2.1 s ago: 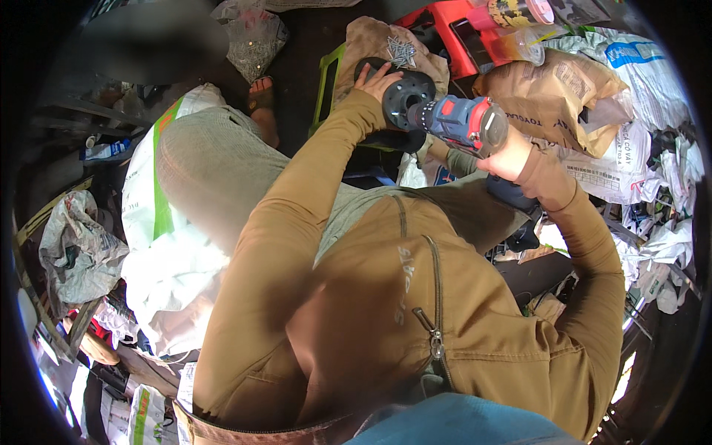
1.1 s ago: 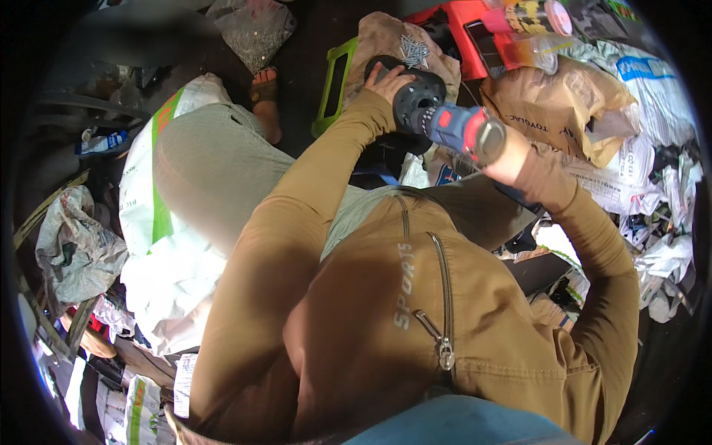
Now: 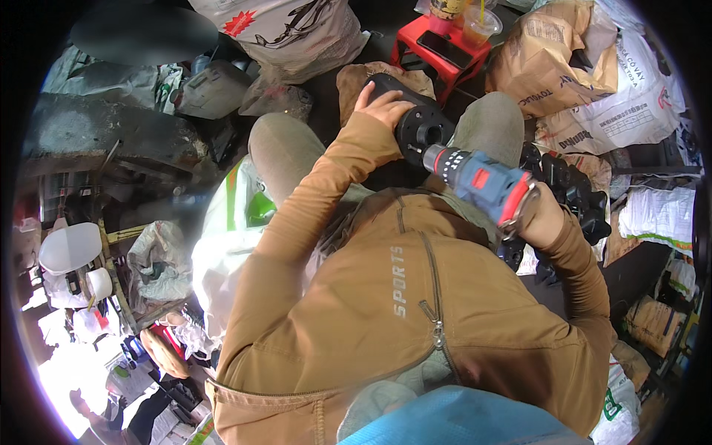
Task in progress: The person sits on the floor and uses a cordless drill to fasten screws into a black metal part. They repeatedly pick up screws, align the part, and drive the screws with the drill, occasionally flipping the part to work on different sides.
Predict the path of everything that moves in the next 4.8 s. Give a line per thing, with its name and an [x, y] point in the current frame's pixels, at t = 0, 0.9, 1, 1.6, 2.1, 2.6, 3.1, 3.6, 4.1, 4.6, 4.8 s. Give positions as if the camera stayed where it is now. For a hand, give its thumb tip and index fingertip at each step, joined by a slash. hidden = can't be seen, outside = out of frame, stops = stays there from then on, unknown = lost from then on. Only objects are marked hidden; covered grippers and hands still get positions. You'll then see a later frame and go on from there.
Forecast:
blue and red cordless drill: [489, 187] [467, 172] stops
black square base with attached flange: [414, 125] [469, 92] [515, 112] [596, 214] hidden hidden hidden hidden hidden hidden hidden
black square base: hidden hidden hidden hidden hidden hidden hidden hidden [394, 71] [387, 136] [388, 126]
left hand: [408, 148]/[417, 113] [460, 108]/[472, 78] [505, 121]/[523, 95] [357, 108]/[375, 74] [362, 113]/[362, 91] [379, 99]/[376, 81] [386, 92]/[384, 79] [354, 45]/[341, 32] [389, 97]/[382, 54] [381, 150]/[380, 118] [381, 143]/[380, 114]
right hand: [501, 206]/[491, 183] [519, 185]/[523, 149] [539, 154]/[531, 133] [587, 204]/[585, 204] outside unknown

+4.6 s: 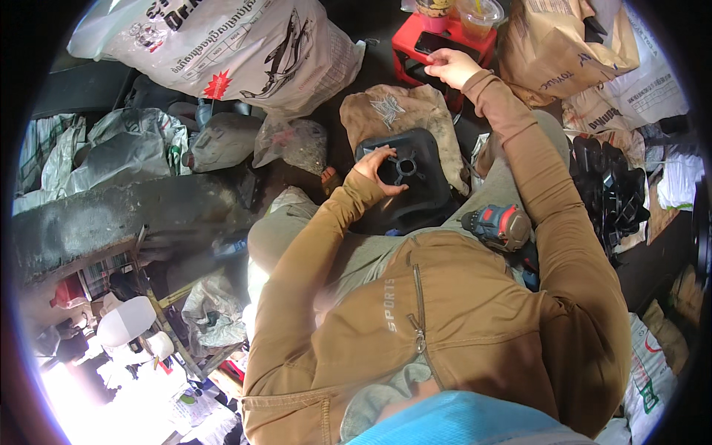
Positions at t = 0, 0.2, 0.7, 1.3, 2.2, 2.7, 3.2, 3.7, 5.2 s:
black square base: [405, 176] [404, 161] stops
round black flange with holes: hidden hidden hidden hidden hidden [244, 336] [375, 123] [382, 123] [401, 155]
left hand: [403, 188]/[395, 153] [402, 177]/[394, 146] [330, 190]/[310, 164] [317, 292]/[316, 298] [319, 274]/[320, 278] [235, 331]/[237, 317] [360, 122]/[363, 106] [374, 126]/[375, 115] [389, 151]/[390, 148]
right hand: [422, 68]/[425, 60] [419, 72]/[422, 63] [425, 90]/[427, 79] [427, 88]/[423, 80] [428, 88]/[424, 81] [400, 91]/[389, 85] [413, 112]/[402, 96] [430, 101]/[419, 93] [419, 143]/[420, 143]

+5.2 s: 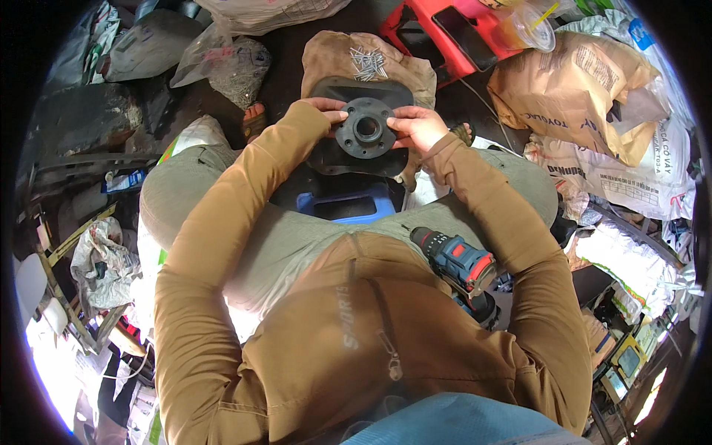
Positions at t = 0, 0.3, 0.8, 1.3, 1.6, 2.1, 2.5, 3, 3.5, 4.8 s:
blue and red cordless drill: [459, 259] [459, 259] [459, 259] [459, 259] [459, 259] [459, 263] [516, 273] [559, 285] [555, 284] [451, 113]
small silver screw: hidden hidden hidden hidden hidden hidden hidden [412, 99] [415, 121] hidden
left hand: [347, 111]/[348, 107] [345, 112]/[349, 106] [343, 112]/[347, 106] [344, 110]/[347, 105] [337, 74]/[334, 68] [356, 50]/[350, 49] [364, 54]/[358, 47] [404, 101]/[411, 96] [400, 127]/[412, 116] [384, 147]/[380, 86]
right hand: [387, 116]/[384, 114] [388, 117]/[385, 114] [387, 115]/[385, 112] [386, 113]/[384, 110] [445, 89]/[443, 77] [461, 291]/[472, 266] [489, 304]/[503, 271] [508, 282]/[521, 253] [511, 287]/[516, 263] [478, 157]/[476, 149]

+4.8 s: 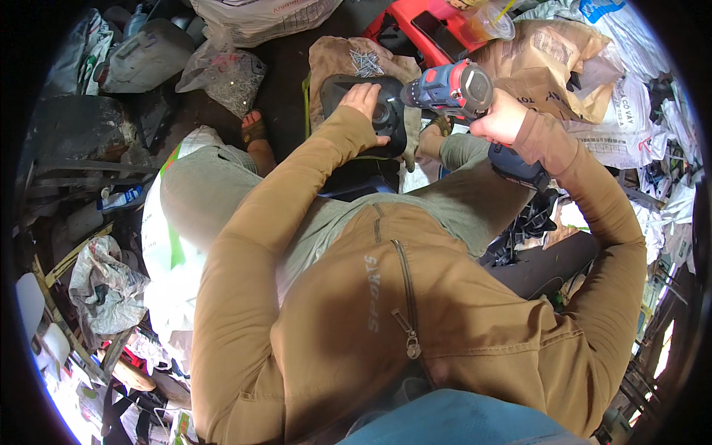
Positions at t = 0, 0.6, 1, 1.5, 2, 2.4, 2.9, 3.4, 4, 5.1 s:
blue and red cordless drill: [454, 90] [442, 93] [440, 91] [431, 90] [533, 154] [529, 159] [524, 140] [527, 138] [456, 99] [423, 83]
left hand: [386, 137]/[379, 84] [388, 139]/[381, 87] [389, 140]/[382, 88] [387, 137]/[379, 85] [353, 60]/[342, 52] [348, 57]/[345, 53] [393, 89]/[398, 69] [387, 94]/[396, 64] [348, 144]/[348, 83] [379, 131]/[375, 95]
right hand: [472, 127]/[469, 122] [470, 117]/[458, 105] [461, 115]/[447, 102] [458, 119]/[450, 107] [515, 205]/[512, 186] [510, 206]/[507, 187] [502, 196]/[502, 175] [512, 195]/[506, 176] [478, 146]/[460, 118] [441, 101]/[435, 92]

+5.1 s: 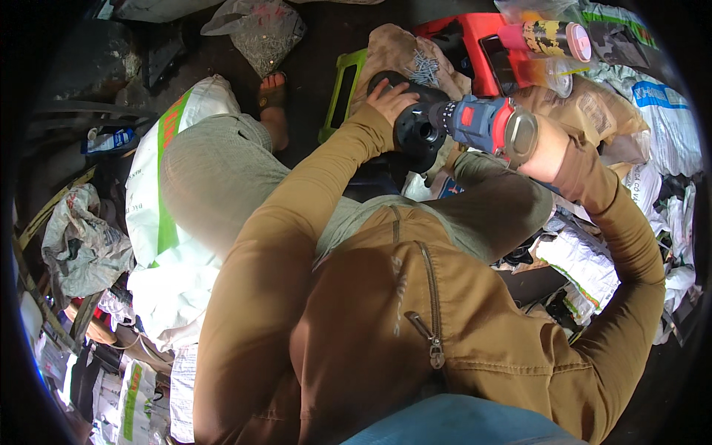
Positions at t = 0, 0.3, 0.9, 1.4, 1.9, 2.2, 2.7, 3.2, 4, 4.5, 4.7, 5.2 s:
blue and red cordless drill: [485, 125] [480, 131] [474, 130] [553, 194] [546, 252] [554, 247] [554, 240] [550, 223] [489, 168] [485, 170] [483, 172] [468, 175]
black square base: [412, 118] [411, 118] [411, 116] [410, 129] [412, 137] [412, 137] [412, 137] [412, 137] [405, 123] [411, 120] stops
round black flange with holes: [423, 129] [422, 128] [418, 126] [433, 144] [447, 171] [447, 171] [447, 171] [447, 171] [422, 127] stops
small silver screw: hidden hidden hidden hidden hidden [461, 81] [484, 141] [474, 134] hidden hidden hidden hidden
left hand: [411, 140]/[420, 103] [412, 138]/[421, 103] [411, 141]/[421, 102] [393, 121]/[409, 91] [406, 50]/[404, 47] [452, 75]/[453, 72] [471, 124]/[474, 133] [459, 112]/[458, 120] [407, 147]/[415, 93] [410, 146]/[416, 98] [410, 145]/[417, 98] [405, 145]/[415, 93]
right hand: [494, 149]/[491, 136] [498, 154]/[492, 140] [485, 150]/[482, 139] [535, 230]/[538, 206] [515, 283]/[523, 267] [521, 275]/[526, 265] [511, 272]/[520, 255] [515, 260]/[525, 232] [494, 200]/[491, 180] [489, 190]/[488, 182] [489, 189]/[489, 184] [482, 210]/[486, 184]

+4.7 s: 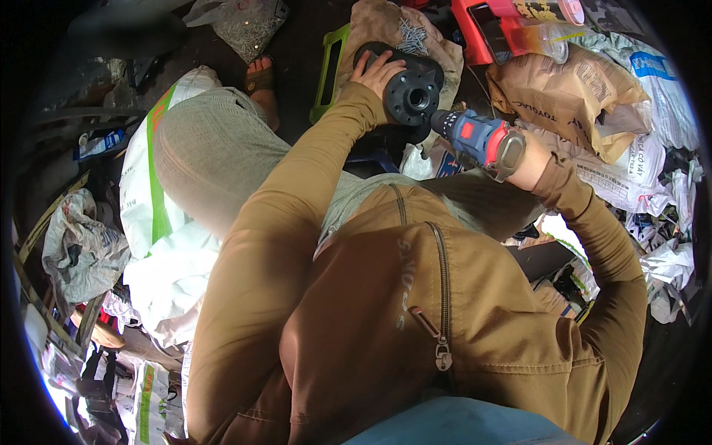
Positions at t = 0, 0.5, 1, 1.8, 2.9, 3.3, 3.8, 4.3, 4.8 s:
blue and red cordless drill: [481, 139] [465, 141] [457, 149] [551, 217] [548, 203] [546, 193] [537, 183] [483, 136] [471, 121]
black square base: [403, 91] [402, 95] [397, 93] [405, 110] [405, 110] [405, 110] [405, 110] [394, 93] [401, 89]
small silver screw: hidden hidden hidden hidden [470, 90] [474, 104] hidden hidden hidden
left hand: [403, 116]/[406, 68] [398, 117]/[404, 64] [390, 113]/[397, 62] [385, 17]/[395, 13] [457, 104]/[463, 94] [460, 106]/[467, 96] [436, 108]/[452, 96] [390, 122]/[397, 57] [402, 106]/[406, 64]
right hand: [488, 156]/[488, 151] [482, 177]/[485, 150] [479, 175]/[479, 149] [518, 257]/[529, 227] [508, 233]/[535, 208] [505, 231]/[532, 198] [511, 222]/[529, 189] [486, 176]/[483, 148] [475, 150]/[470, 132]

